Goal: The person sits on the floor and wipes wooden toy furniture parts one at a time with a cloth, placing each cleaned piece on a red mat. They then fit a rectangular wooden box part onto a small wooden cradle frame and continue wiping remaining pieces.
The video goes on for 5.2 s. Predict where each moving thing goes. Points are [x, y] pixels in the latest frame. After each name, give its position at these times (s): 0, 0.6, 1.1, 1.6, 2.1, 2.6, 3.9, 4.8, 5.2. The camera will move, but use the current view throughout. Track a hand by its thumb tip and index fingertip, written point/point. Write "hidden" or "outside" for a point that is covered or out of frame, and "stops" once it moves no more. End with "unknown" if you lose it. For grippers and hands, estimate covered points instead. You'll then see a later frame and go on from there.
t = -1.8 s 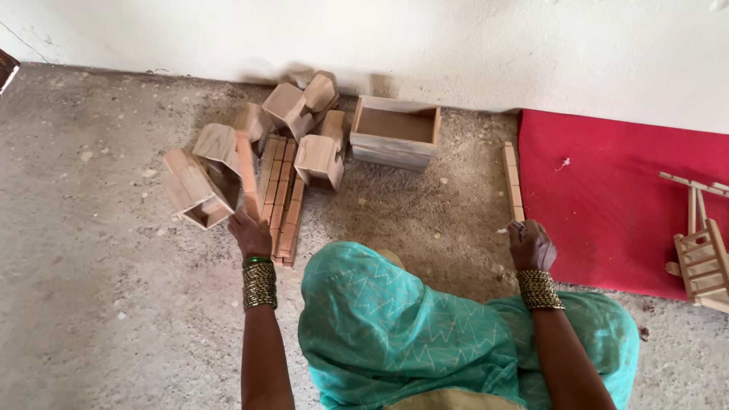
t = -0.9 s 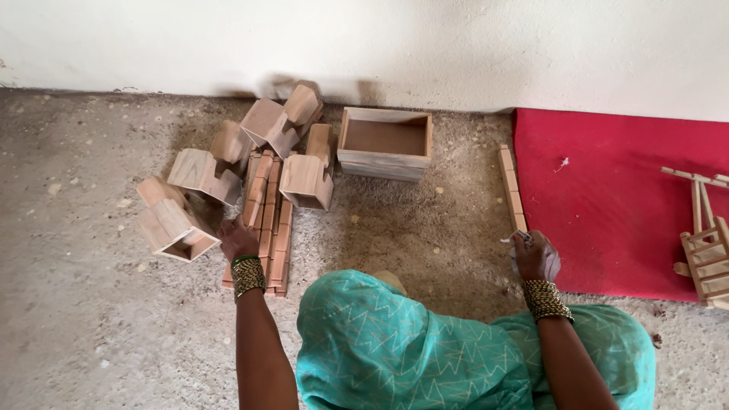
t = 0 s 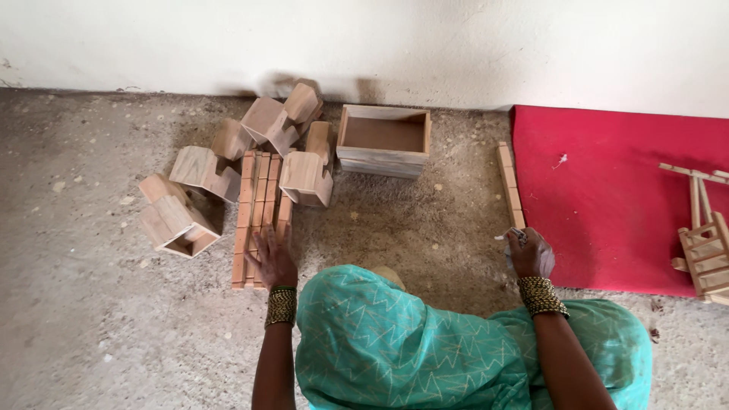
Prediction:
pale grooved wooden stick: [510, 190] [510, 190] [501, 195] [494, 197] [492, 195] [519, 214] [433, 200] [253, 133] [263, 204]
small whitish cloth: [510, 239] [510, 243] [492, 240] [491, 244] [487, 248] [535, 204] hidden hidden [512, 234]
left hand: [280, 252]/[287, 220] [286, 233]/[277, 216] [404, 215]/[404, 198] [424, 382]/[423, 370] outside [486, 254]/[482, 209] [438, 214]/[429, 191] [310, 173]/[293, 172] [275, 228]/[252, 223]
right hand: [508, 232]/[519, 237] [511, 233]/[525, 238] [484, 238]/[503, 244] [488, 246]/[504, 246] [485, 245]/[500, 248] [541, 218]/[555, 215] [421, 234]/[429, 221] [423, 239]/[440, 234] [505, 229]/[518, 235]

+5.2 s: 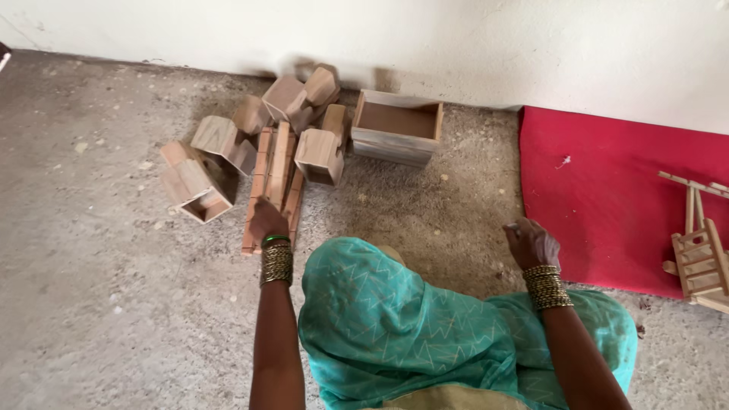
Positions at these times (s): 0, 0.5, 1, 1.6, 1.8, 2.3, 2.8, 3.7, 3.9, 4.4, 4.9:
pale grooved wooden stick: [277, 177] [279, 188] [280, 181] [285, 197] stops
small whitish cloth: [511, 230] [519, 235] [521, 234] [682, 255] [678, 272] [552, 210] [466, 235] [483, 236] [478, 223] stops
wooden toy cart with railings: [702, 260] [702, 260] [702, 260] [714, 261] [709, 267] [564, 215] [477, 230] [479, 229] [479, 230] [479, 230] [477, 235]
left hand: [284, 206]/[262, 199] [277, 194]/[268, 197] [285, 201]/[248, 191] [353, 179]/[333, 161] [385, 201]/[374, 174] [444, 228]/[432, 213] [458, 216]/[444, 214] [464, 215]/[447, 202] [463, 214]/[447, 200] [463, 217]/[442, 205] [466, 221]/[444, 205]
right hand: [505, 224]/[517, 231] [512, 231]/[523, 236] [513, 226]/[525, 234] [686, 253]/[707, 256] [680, 269]/[680, 279] [546, 214]/[546, 218] [473, 227]/[476, 220] [454, 230]/[452, 217] [469, 229]/[476, 210] [461, 225]/[466, 203] [462, 234]/[471, 222]

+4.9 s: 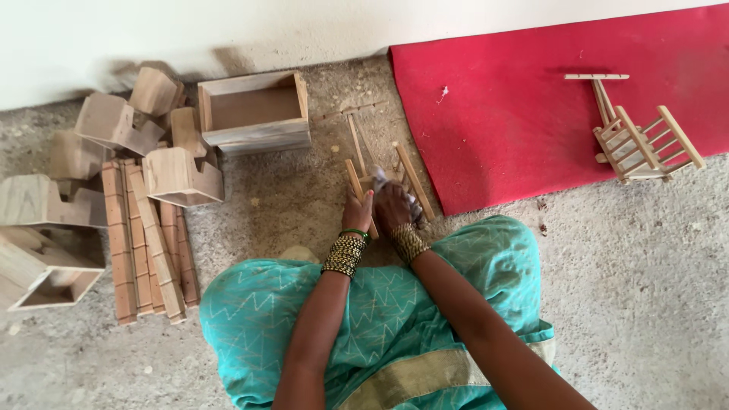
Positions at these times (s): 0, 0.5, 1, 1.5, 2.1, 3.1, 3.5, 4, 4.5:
small whitish cloth: [387, 186] [414, 164] [419, 197] [401, 155] [401, 201] [371, 179] [432, 157] [437, 173] [442, 172]
wooden toy cart with railings: [386, 196] [387, 199] [384, 199] [386, 199] [381, 201] [405, 203] [402, 197] [405, 184] [274, 132]
left hand: [374, 183]/[350, 174] [372, 201]/[350, 173] [365, 195]/[345, 171] [362, 192]/[348, 165] [333, 175]/[356, 172] [361, 177]/[376, 176] [398, 187]/[364, 166] [380, 199]/[358, 162] [255, 154]/[225, 137]
right hand: [374, 198]/[379, 182] [400, 168]/[421, 156] [411, 194]/[424, 193] [393, 148]/[406, 141] [396, 200]/[404, 204] [352, 191]/[366, 176] [421, 163]/[425, 165] [422, 173]/[439, 191] [441, 155]/[449, 177]

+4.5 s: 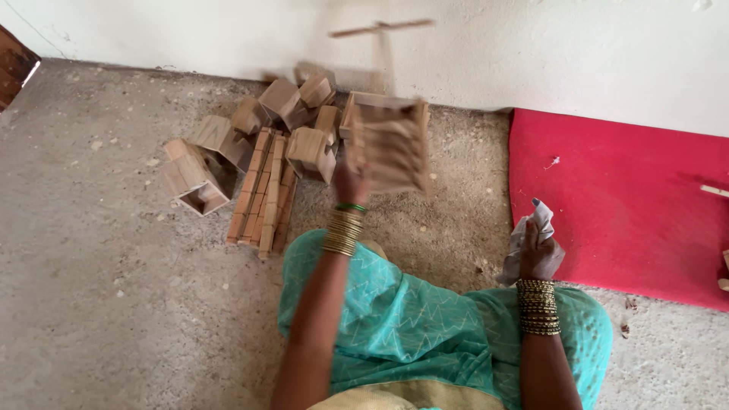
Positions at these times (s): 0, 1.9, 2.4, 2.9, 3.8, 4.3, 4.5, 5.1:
small whitish cloth: [527, 233] [673, 107] outside [559, 216] [490, 211] [430, 249] [481, 228] [461, 213]
wooden toy cart with railings: [390, 145] hidden hidden [247, 162] stops
wooden toy cart with railings: outside outside outside [550, 216] [466, 218] [461, 211] [456, 210] [468, 220]
right hand: [532, 216]/[533, 241] [685, 100]/[664, 54] outside [558, 229]/[581, 225] [525, 206]/[500, 191] [446, 259]/[451, 246] [488, 239]/[481, 224] [457, 234]/[463, 205]

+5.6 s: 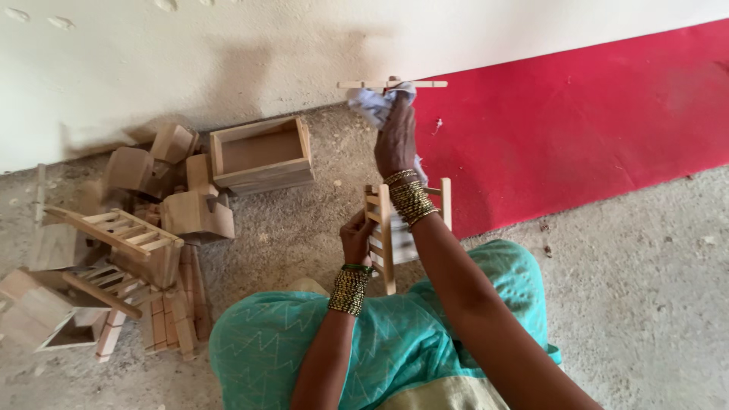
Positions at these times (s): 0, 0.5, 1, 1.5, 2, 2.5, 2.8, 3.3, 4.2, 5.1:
small whitish cloth: [378, 106] [384, 158] [400, 208] [438, 205] [433, 202] [387, 241] [376, 252] [397, 202] [386, 208] [423, 187]
wooden toy cart with railings: [407, 228] [384, 220] [369, 210] [366, 220] [383, 226] [371, 223] [371, 226] [369, 229] [383, 243] [385, 243]
left hand: [374, 213]/[372, 200] [354, 205]/[350, 193] [342, 205]/[336, 194] [345, 209]/[346, 201] [338, 210]/[346, 203] [337, 207]/[317, 201] [352, 207]/[322, 188] [354, 203]/[353, 196] [376, 229]/[370, 228] [374, 229]/[358, 237]
right hand: [391, 115]/[404, 77] [386, 140]/[388, 143] [404, 213]/[420, 199] [452, 200]/[430, 205] [422, 204]/[415, 208] [385, 247]/[386, 227] [380, 254]/[372, 234] [394, 207]/[396, 185] [363, 227]/[362, 212] [431, 167]/[415, 170]

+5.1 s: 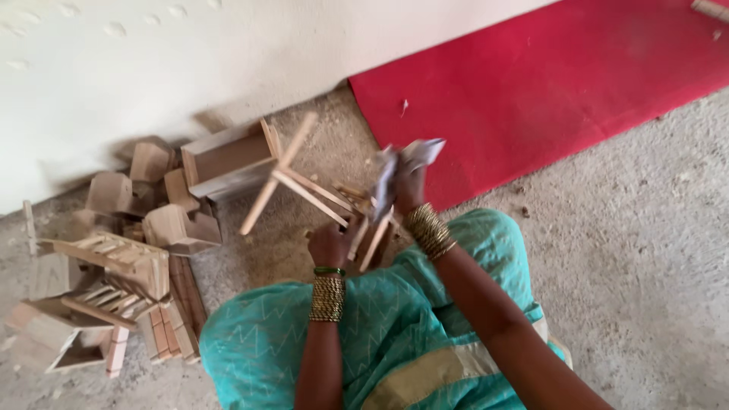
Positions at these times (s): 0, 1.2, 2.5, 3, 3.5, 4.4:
small whitish cloth: [396, 169] [330, 244] [416, 183] [377, 290] [332, 201] [306, 127]
wooden toy cart with railings: [367, 228] [333, 197] [360, 198] [364, 213] [375, 221] [386, 234]
left hand: [356, 217]/[344, 227] [295, 220]/[309, 221] [307, 214]/[314, 216] [319, 229]/[326, 212] [312, 228]/[328, 214] [341, 236]/[346, 209]
right hand: [400, 148]/[386, 153] [344, 243]/[333, 227] [389, 201]/[389, 181] [364, 268]/[357, 242] [323, 243]/[315, 197] [324, 139]/[299, 108]

